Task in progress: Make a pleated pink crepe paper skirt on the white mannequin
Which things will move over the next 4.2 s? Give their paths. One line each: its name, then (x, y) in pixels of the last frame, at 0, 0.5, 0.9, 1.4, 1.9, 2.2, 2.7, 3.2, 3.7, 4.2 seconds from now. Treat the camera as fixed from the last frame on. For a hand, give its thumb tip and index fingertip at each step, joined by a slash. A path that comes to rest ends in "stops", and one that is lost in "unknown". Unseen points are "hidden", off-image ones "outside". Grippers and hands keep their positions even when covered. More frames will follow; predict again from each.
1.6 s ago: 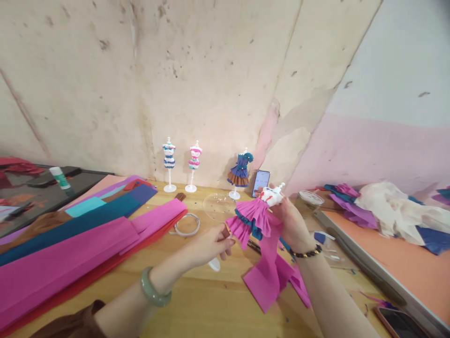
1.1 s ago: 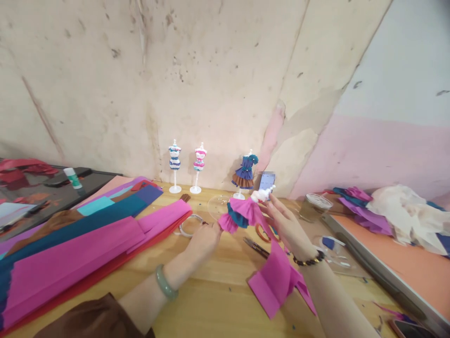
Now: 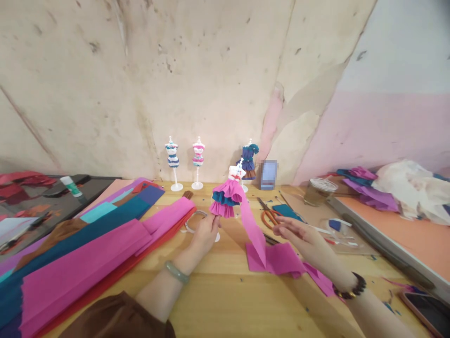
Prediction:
white mannequin with pink and teal skirt: (228, 195) (221, 193) (223, 195) (215, 193) (211, 192) (214, 192) stops
black thread snips: (271, 240) (266, 236) (295, 214) (261, 207) (224, 216) (234, 212) (239, 207) stops
long pink crepe paper strip: (273, 258) (253, 248) stops
left hand: (216, 217)/(219, 225) (213, 214)/(216, 222) (213, 217)/(217, 223) (210, 214)/(215, 220) (206, 212)/(212, 219) (208, 213)/(213, 218) stops
right hand: (278, 225)/(272, 219) (268, 237)/(262, 237) (286, 221)/(283, 220) (253, 210)/(259, 216) (228, 199)/(225, 211) (235, 197)/(232, 211) stops

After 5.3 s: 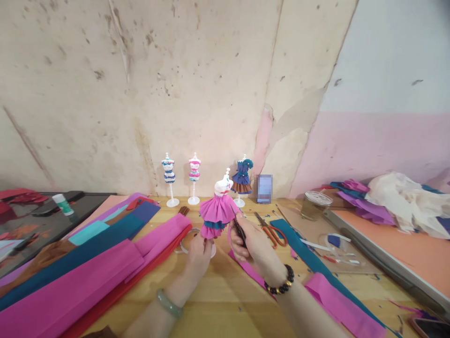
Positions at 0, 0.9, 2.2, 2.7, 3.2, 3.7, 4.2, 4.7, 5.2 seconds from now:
white mannequin with pink and teal skirt: (217, 213) (217, 214) (217, 216) (211, 210) (226, 219) (238, 228) (201, 277) (192, 266) (185, 256)
black thread snips: (239, 231) (240, 230) (241, 230) (238, 229) (285, 200) (280, 202) (236, 229) (235, 231) (216, 278)
long pink crepe paper strip: (252, 271) (252, 271) (252, 271) (252, 271) (262, 272) (278, 276) (239, 276) (229, 261) (251, 260)
left hand: (209, 236)/(214, 238) (210, 235)/(214, 241) (210, 237)/(214, 242) (207, 233)/(212, 237) (214, 238)/(217, 244) (217, 247)/(218, 249) (219, 241)/(223, 225) (215, 233)/(214, 231) (208, 228)/(207, 211)
right hand: (235, 211)/(232, 228) (235, 209)/(235, 229) (235, 209)/(238, 232) (234, 212)/(227, 228) (262, 197)/(274, 204) (262, 198)/(275, 207) (218, 227)/(232, 234) (234, 231)/(235, 250) (213, 266)/(205, 286)

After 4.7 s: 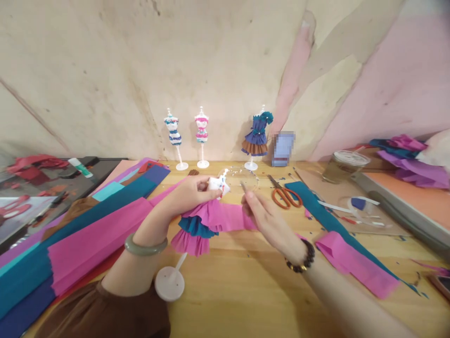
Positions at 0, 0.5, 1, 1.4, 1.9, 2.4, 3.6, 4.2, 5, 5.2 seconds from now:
white mannequin with pink and teal skirt: (200, 221) (192, 212) (194, 218) (203, 218) (206, 219) (206, 218) (209, 222) stops
black thread snips: (245, 190) (224, 231) (225, 238) (233, 234) (237, 233) (236, 234) (239, 231) stops
long pink crepe paper strip: (238, 217) (261, 218) (266, 220) stops
left hand: (223, 192)/(222, 190) (215, 186)/(214, 169) (220, 189)/(218, 171) (225, 185)/(222, 174) (225, 180)/(221, 175) (224, 178)/(219, 175) (227, 182)/(221, 178) stops
right hand: (244, 189)/(244, 207) (221, 221)/(213, 237) (225, 214)/(207, 240) (232, 207)/(226, 262) (236, 205)/(230, 251) (234, 206)/(220, 238) (239, 202)/(239, 253) (237, 204)/(242, 256) (236, 202)/(240, 249) (237, 200)/(241, 248)

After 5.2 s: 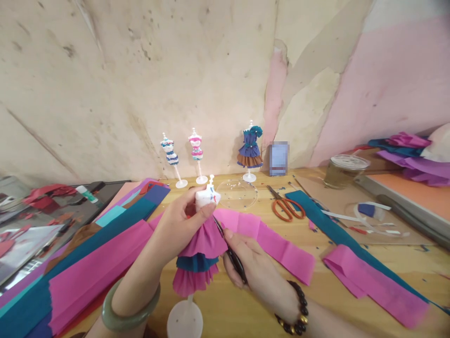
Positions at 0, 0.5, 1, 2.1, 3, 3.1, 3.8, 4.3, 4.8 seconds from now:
white mannequin with pink and teal skirt: (200, 247) (200, 250) (200, 249) (202, 250) (200, 249) (199, 249) (181, 237) (163, 248) (166, 256)
black thread snips: (233, 254) (235, 255) (234, 255) (239, 251) (237, 251) (237, 251) (264, 277) (273, 265) (280, 256)
long pink crepe paper strip: (268, 238) (268, 238) (268, 238) (268, 238) (268, 238) (268, 238) (268, 238) (268, 238) (224, 270)
left hand: (217, 203)/(215, 197) (217, 203)/(214, 200) (216, 201)/(214, 198) (216, 205)/(206, 191) (215, 205)/(207, 191) (216, 205)/(207, 192) (197, 199)/(199, 196) (182, 202)/(192, 201) (185, 210)/(196, 207)
right hand: (226, 223)/(234, 275) (229, 224)/(238, 281) (227, 224)/(235, 278) (224, 222)/(237, 277) (222, 222)/(236, 278) (223, 222)/(236, 277) (251, 246)/(247, 279) (244, 224)/(242, 215) (198, 243)/(217, 248)

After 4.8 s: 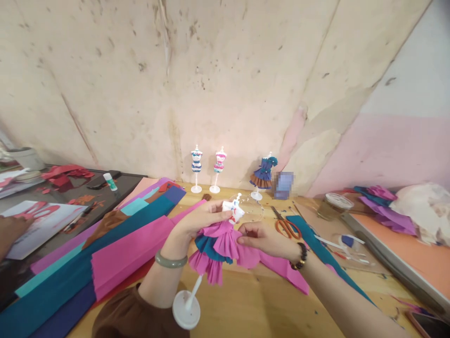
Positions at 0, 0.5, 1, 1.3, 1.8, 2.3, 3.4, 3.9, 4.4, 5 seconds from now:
white mannequin with pink and teal skirt: (217, 243) (221, 239) (232, 238) (233, 236) (236, 236) (224, 221) (233, 223) (238, 233) (251, 222) (268, 206)
long pink crepe paper strip: (265, 257) (268, 257) (268, 257) (268, 257) (268, 257) (273, 254) (288, 253) stops
left hand: (236, 213)/(237, 212) (237, 211)/(237, 208) (247, 216)/(251, 205) (249, 217)/(252, 205) (250, 214)/(252, 209) (231, 201)/(230, 194) (235, 202)/(235, 196) (245, 211)/(238, 189) unknown
right hand: (237, 239)/(246, 246) (277, 223)/(274, 223) (238, 222)/(241, 199) (241, 219)/(247, 196) (239, 220)/(249, 194) (265, 245)/(258, 229) (258, 228)/(251, 223) (239, 220)/(235, 214) (254, 210)/(254, 207) (277, 191)/(276, 196)

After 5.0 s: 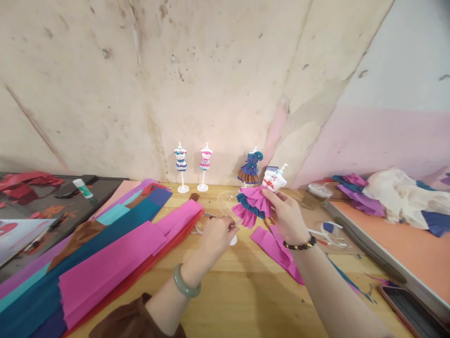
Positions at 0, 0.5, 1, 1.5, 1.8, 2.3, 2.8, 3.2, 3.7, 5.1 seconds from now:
white mannequin with pink and teal skirt: (255, 204) (245, 196) (248, 209) (244, 209) (243, 208) (243, 209) (241, 206) (237, 201) (252, 212) (242, 228)
left hand: (235, 228)/(235, 231) (236, 227)/(232, 236) (242, 236)/(243, 242) (241, 235)/(243, 241) (240, 235)/(243, 239) (241, 234)/(242, 240) (240, 233)/(242, 237) (243, 231)/(242, 238) (247, 241)/(244, 251) (242, 221)/(242, 212)
right hand: (262, 188)/(262, 194) (270, 188)/(268, 184) (251, 200)/(251, 184) (246, 201)/(248, 181) (250, 199)/(255, 181) (248, 199)/(253, 181) (254, 202)/(259, 185) (258, 216)/(256, 205) (261, 198)/(256, 191) (250, 224)/(252, 209)

